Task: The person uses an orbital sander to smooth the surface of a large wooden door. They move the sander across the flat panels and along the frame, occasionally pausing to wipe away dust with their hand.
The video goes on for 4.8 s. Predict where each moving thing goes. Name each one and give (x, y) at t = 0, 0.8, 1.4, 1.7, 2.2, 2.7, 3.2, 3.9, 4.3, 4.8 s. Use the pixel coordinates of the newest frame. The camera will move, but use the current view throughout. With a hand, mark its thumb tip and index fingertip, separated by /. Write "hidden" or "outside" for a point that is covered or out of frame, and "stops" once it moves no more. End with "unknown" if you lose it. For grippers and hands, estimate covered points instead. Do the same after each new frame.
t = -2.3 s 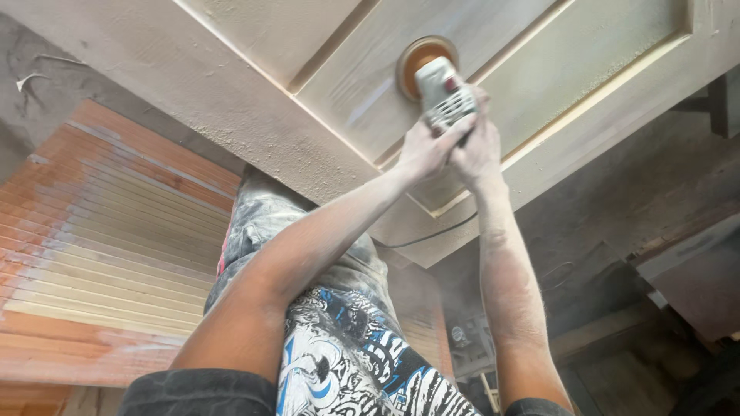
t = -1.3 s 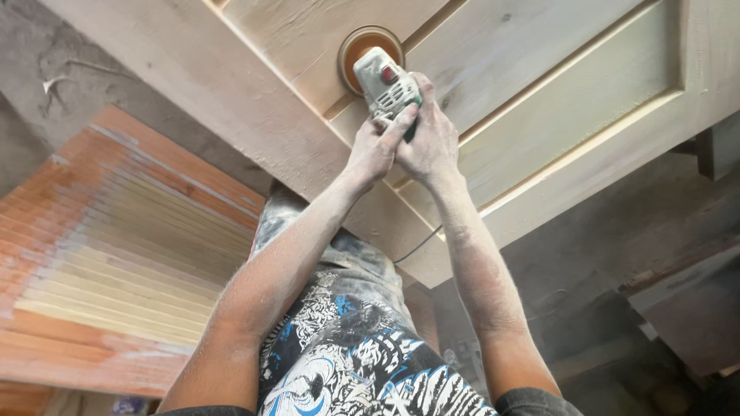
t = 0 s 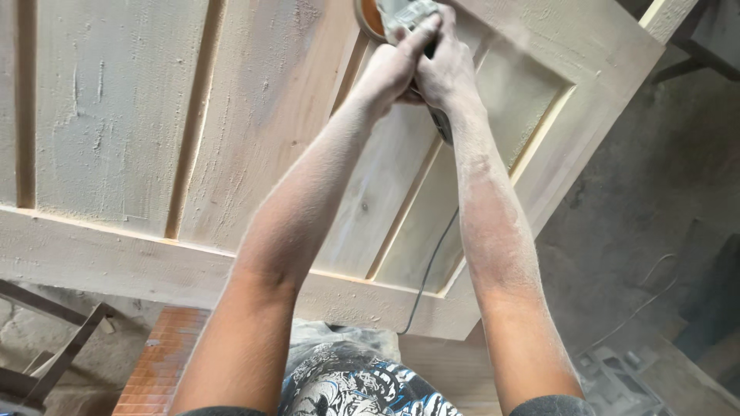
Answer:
green and grey power sander with orange disc: (414, 23) (249, 248) (195, 231) (169, 219) (214, 218) (173, 189) (214, 111) (196, 97) (251, 40) (148, 139)
left hand: (430, 25)/(427, 47) (255, 251)/(259, 232) (193, 247)/(215, 238) (162, 229)/(190, 225) (215, 227)/(230, 226) (166, 203)/(196, 202) (100, 220)/(115, 222) outside outside outside
right hand: (411, 33)/(437, 5) (246, 260)/(249, 221) (201, 252)/(203, 217) (166, 237)/(167, 202) (204, 235)/(214, 203) (177, 202)/(188, 177) (219, 135)/(224, 97) (196, 115)/(212, 78) (236, 45)/(253, 29) (155, 155)/(160, 121)

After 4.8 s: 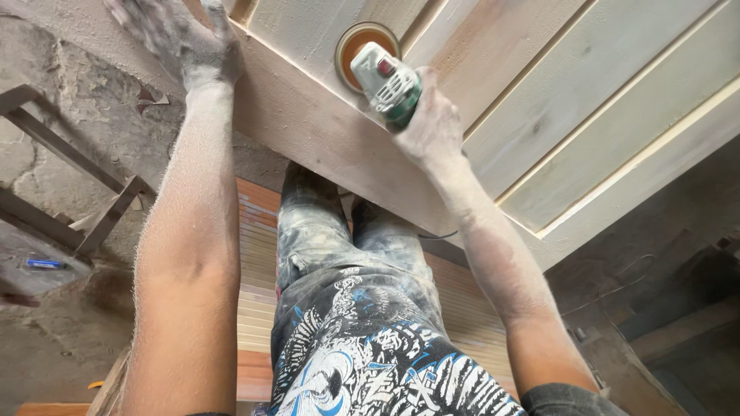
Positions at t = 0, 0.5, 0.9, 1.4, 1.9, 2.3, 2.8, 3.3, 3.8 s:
green and grey power sander with orange disc: (394, 91) (438, 68) outside outside (432, 72) (471, 23) (428, 82) outside outside
left hand: (203, 3)/outside outside outside outside outside outside outside outside outside
right hand: (393, 112)/(420, 76) (427, 98)/(461, 60) (488, 28)/outside outside (431, 85)/(459, 49) (455, 46)/(498, 14) (422, 99)/(451, 66) outside outside

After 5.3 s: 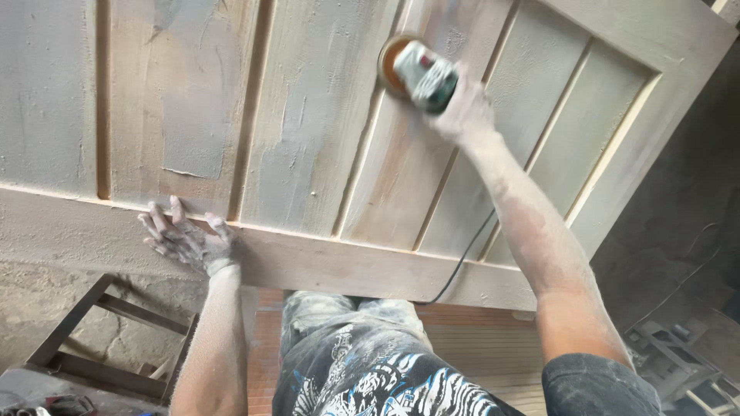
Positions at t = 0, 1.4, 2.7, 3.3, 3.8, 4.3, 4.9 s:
green and grey power sander with orange disc: (432, 83) (510, 28) (498, 17) (448, 126) (460, 106) (420, 189) (458, 133)
left hand: (209, 215)/(175, 198) (211, 206)/(175, 188) (212, 211)/(181, 193) (207, 226)/(172, 209) (211, 228)/(178, 211) (208, 234)/(172, 216) (206, 243)/(169, 227)
right hand: (425, 112)/(452, 76) (488, 56)/(532, 20) (481, 60)/(522, 21) (440, 149)/(466, 123) (451, 134)/(481, 106) (419, 198)/(438, 177) (443, 144)/(472, 123)

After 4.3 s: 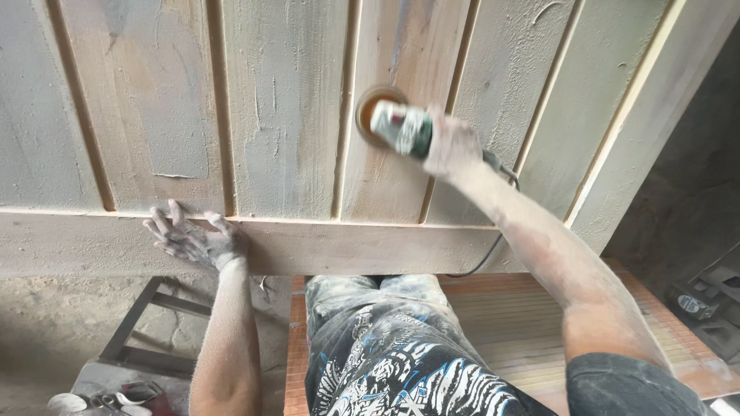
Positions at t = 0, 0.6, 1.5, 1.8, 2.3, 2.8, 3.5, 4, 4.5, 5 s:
green and grey power sander with orange disc: (410, 131) (445, 56) (404, 140) (422, 201) (404, 207) (436, 139) (410, 132) (407, 160) (383, 203) (416, 94)
left hand: (207, 215)/(170, 204) (207, 224)/(171, 215) (196, 229)/(165, 218) (193, 229)/(160, 222) (193, 220)/(162, 211) (196, 215)/(166, 208) (200, 212)/(159, 221) (199, 214)/(158, 222) (197, 207)/(156, 210) (203, 209)/(168, 200)
right hand: (411, 140)/(428, 113) (430, 73)/(460, 40) (397, 161)/(421, 130) (419, 208)/(435, 187) (402, 217)/(420, 195) (431, 163)/(450, 135) (399, 153)/(422, 118) (409, 172)/(422, 148) (388, 202)/(395, 174) (410, 111)/(426, 84)

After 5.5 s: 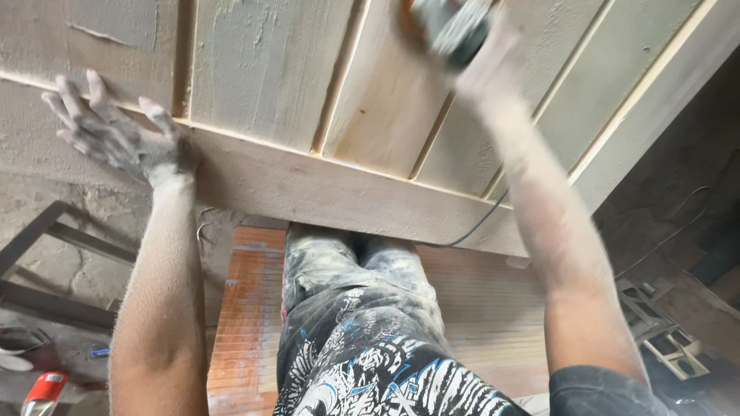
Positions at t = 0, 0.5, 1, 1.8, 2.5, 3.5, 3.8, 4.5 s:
green and grey power sander with orange disc: (460, 31) (474, 2) outside outside (474, 35) outside (499, 71) outside
left hand: (142, 97)/(91, 68) (148, 87)/(95, 56) (162, 84)/(105, 52) (171, 67)/(115, 37) (175, 73)/(121, 43) (180, 86)/(125, 57) (181, 84)/(124, 58) (183, 79)/(123, 55)
right hand: (436, 52)/(471, 16) (460, 31)/outside outside outside (461, 41)/(502, 3) outside (490, 78)/(530, 54) outside

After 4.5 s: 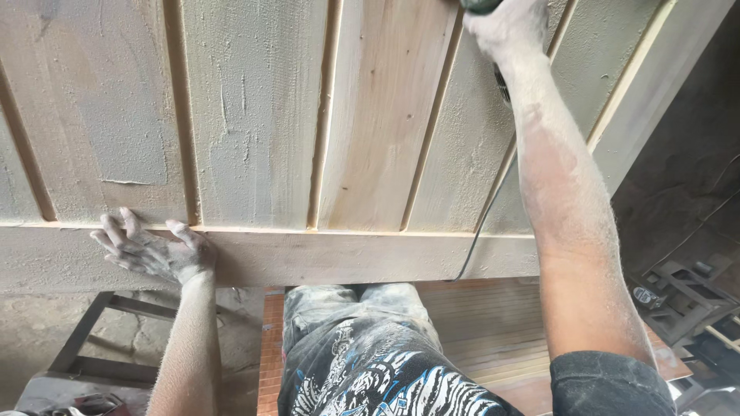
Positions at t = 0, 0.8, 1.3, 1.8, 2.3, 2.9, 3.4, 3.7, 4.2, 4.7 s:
green and grey power sander with orange disc: (480, 3) (403, 63) outside outside outside outside outside (424, 11) (437, 16) (424, 110)
left hand: (170, 218)/(120, 213) (175, 219)/(131, 209) (174, 219)/(132, 209) (182, 220)/(136, 211) (180, 222)/(135, 209) (180, 221)/(139, 208) (186, 221)/(143, 204) (186, 224)/(144, 210) (184, 227)/(138, 217) (181, 218)/(137, 207)
right hand: (467, 25)/outside (397, 82)/(426, 45) (434, 8)/outside (466, 20)/outside (451, 24)/outside (435, 9)/outside (457, 20)/outside (412, 49)/(443, 5) (428, 54)/(458, 11) (417, 122)/(433, 87)

